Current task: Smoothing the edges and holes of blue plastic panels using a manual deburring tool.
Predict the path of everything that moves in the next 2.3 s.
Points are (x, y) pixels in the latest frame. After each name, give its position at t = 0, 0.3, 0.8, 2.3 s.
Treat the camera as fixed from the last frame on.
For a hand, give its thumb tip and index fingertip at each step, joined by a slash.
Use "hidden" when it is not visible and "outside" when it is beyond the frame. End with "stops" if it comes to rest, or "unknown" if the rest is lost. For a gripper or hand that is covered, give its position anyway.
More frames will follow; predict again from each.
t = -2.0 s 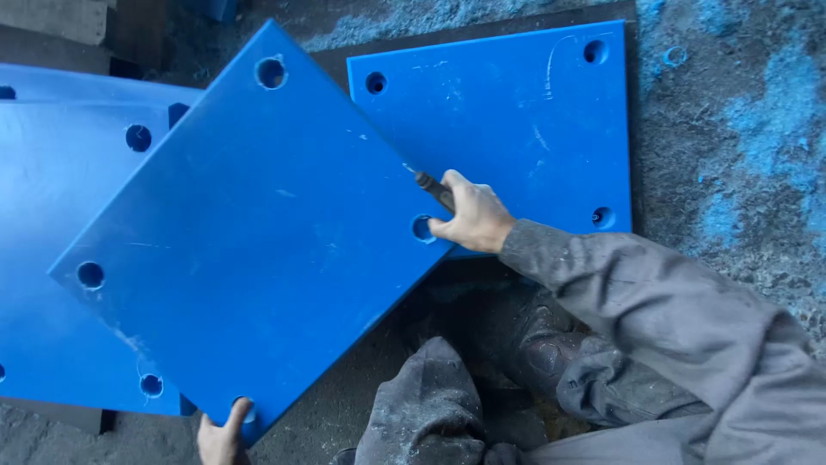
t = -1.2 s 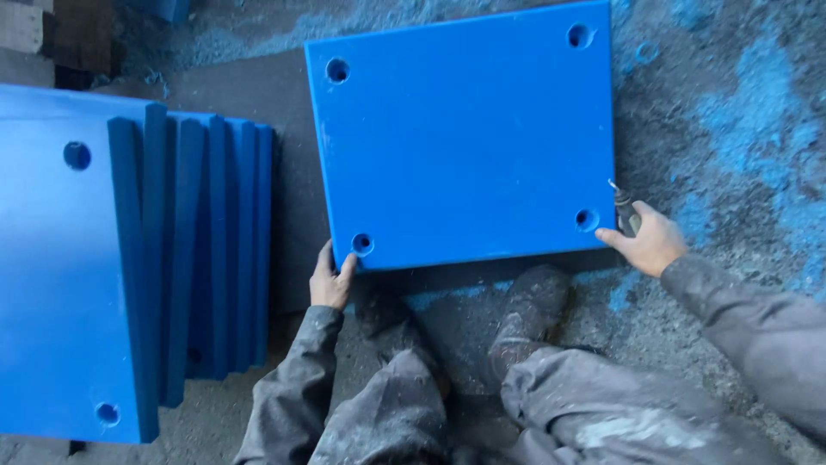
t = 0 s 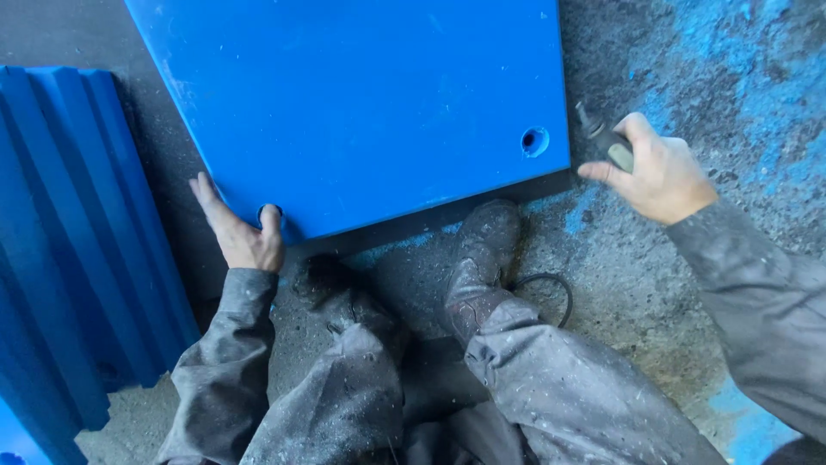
blue plastic panel with four holes: (368, 78) (389, 82) stops
gray-handled deburring tool: (609, 145) (569, 139) (558, 144) (561, 124)
left hand: (266, 205)/(196, 179) (376, 216)/(380, 155) (505, 144)/(484, 81) (484, 132)/(482, 79)
right hand: (584, 160)/(628, 139) (578, 159)/(579, 136) (578, 143)/(572, 136) (555, 132)/(562, 119)

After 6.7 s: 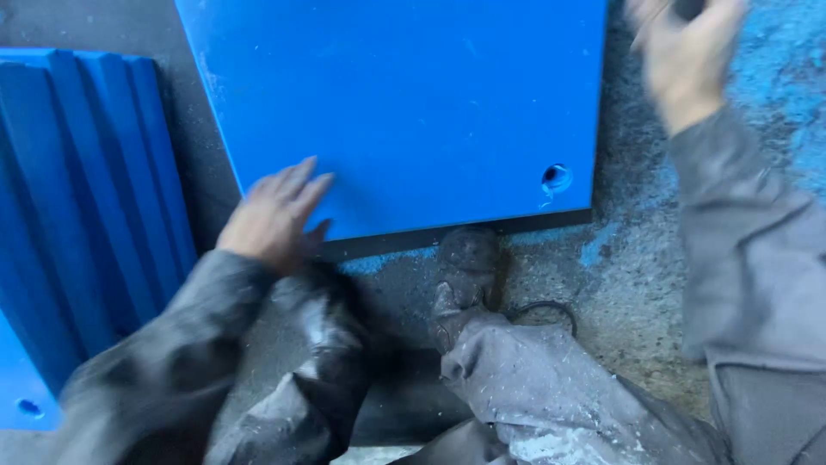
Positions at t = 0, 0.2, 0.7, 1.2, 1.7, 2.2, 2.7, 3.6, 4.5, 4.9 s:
blue plastic panel with four holes: (400, 84) (400, 84) (411, 99) (417, 76) (395, 62) (396, 52) (414, 71) (395, 108) (387, 93) (275, 165)
gray-handled deburring tool: hidden (546, 190) (599, 165) (653, 139) (628, 123) (659, 52) (661, 50) (640, 37) (639, 37) (572, 3)
left hand: (326, 222)/(326, 173) (167, 269)/(134, 217) (276, 237)/(248, 215) (266, 226)/(269, 201) (303, 232)/(268, 208) (316, 255)/(260, 202) (313, 239)/(263, 197) (300, 246)/(229, 197) (304, 220)/(233, 173) (299, 236)/(240, 188)

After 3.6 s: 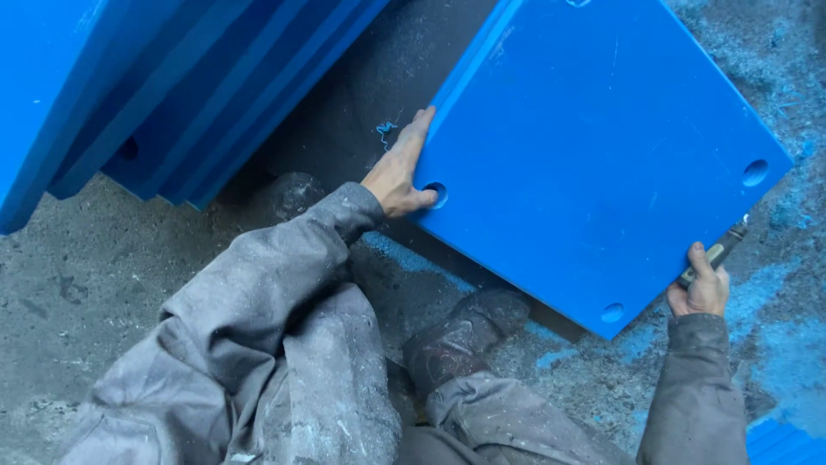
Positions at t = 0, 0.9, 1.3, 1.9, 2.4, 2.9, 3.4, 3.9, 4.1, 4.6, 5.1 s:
blue plastic panel with four holes: (600, 174) (598, 160) (605, 153) (550, 129) stops
gray-handled deburring tool: (714, 254) (710, 254) (785, 229) (482, 175) (456, 141) (493, 178) (448, 188) (467, 140) (491, 153) (457, 178) (471, 198)
left hand: (435, 194)/(426, 105) (441, 176)/(438, 90) (451, 189)/(433, 106) (444, 168)/(432, 111) (447, 172)/(433, 110) (450, 172)/(436, 110) (453, 175)/(437, 110) (451, 173)/(437, 111) (450, 174)/(437, 112) (443, 174)/(430, 111) (429, 180)/(416, 117)
right hand: (699, 247)/(699, 236) (698, 243)/(701, 231) (728, 241)/(770, 232) (483, 189)/(485, 159) (460, 154)/(464, 132) (494, 194)/(498, 173) (459, 207)/(449, 182) (465, 152)/(467, 138) (482, 164)/(490, 143) (447, 183)/(456, 169) (475, 185)/(484, 171)

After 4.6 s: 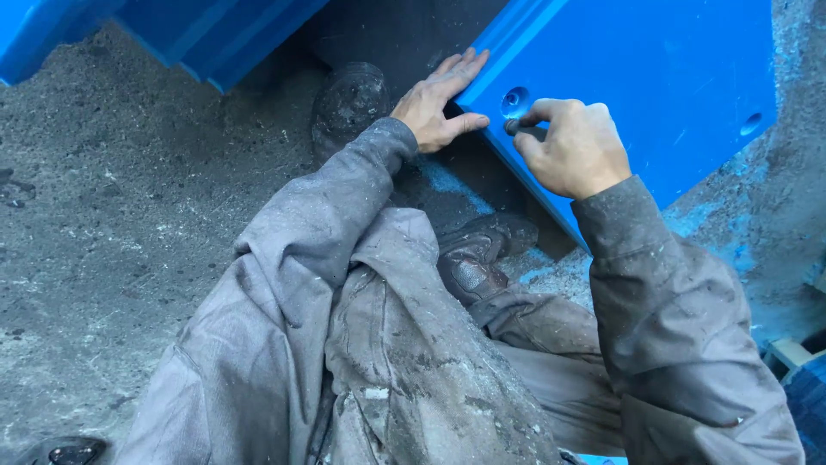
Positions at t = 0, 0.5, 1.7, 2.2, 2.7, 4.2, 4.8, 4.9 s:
gray-handled deburring tool: (527, 129) (540, 152) (677, 95) hidden hidden hidden outside outside
left hand: (484, 125)/(483, 51) (472, 130)/(471, 55) (485, 63)/outside (571, 38)/outside (570, 34)/outside (565, 26)/outside (552, 27)/outside (544, 32)/outside
right hand: (518, 133)/(524, 119) (552, 138)/(556, 125) (670, 104)/(687, 80) unknown

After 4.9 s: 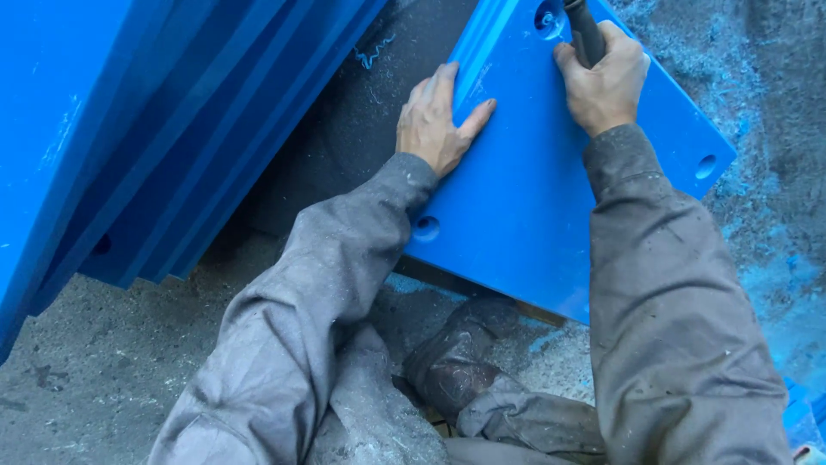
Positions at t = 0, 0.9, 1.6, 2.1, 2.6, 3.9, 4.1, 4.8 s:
blue plastic panel with four holes: (563, 165) (602, 178) (597, 173) (594, 176) (572, 181) (665, 236) (665, 236) hidden
blue plastic panel with four holes: (41, 110) (41, 110) (41, 110) (41, 110) outside (398, 97) (530, 195) (657, 254)
gray-handled deburring tool: (585, 31) (680, 249) (676, 244) hidden hidden (585, 230) (611, 291) (619, 336)
left hand: (488, 112)/(446, 67) (455, 187)/(420, 138) (458, 183)/(423, 136) (460, 184)/(423, 133) outside outside (221, 190)/(215, 188) (477, 213)/(457, 146)
right hand: (562, 49)/(583, 54) (662, 250)/(657, 248) (664, 231)/(660, 221) unknown

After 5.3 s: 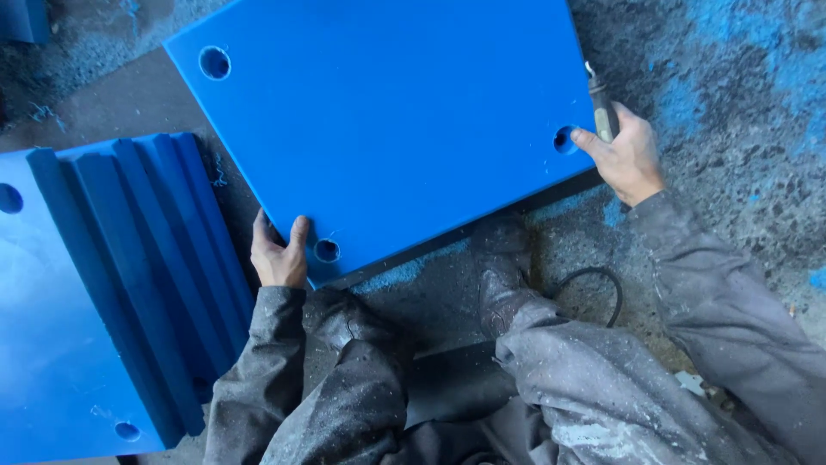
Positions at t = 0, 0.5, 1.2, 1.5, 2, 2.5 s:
blue plastic panel with four holes: (394, 110) (373, 117) stops
gray-handled deburring tool: (603, 114) (601, 149) (546, 134) (570, 115) (582, 161) (546, 123)
left hand: (305, 219)/(269, 202) (378, 240)/(353, 176) (512, 206)/(479, 122) stops
right hand: (573, 138)/(586, 118) (588, 164)/(604, 122) (560, 138)/(545, 127) (581, 122)/(577, 100) (587, 174)/(588, 152) (546, 131)/(552, 120)

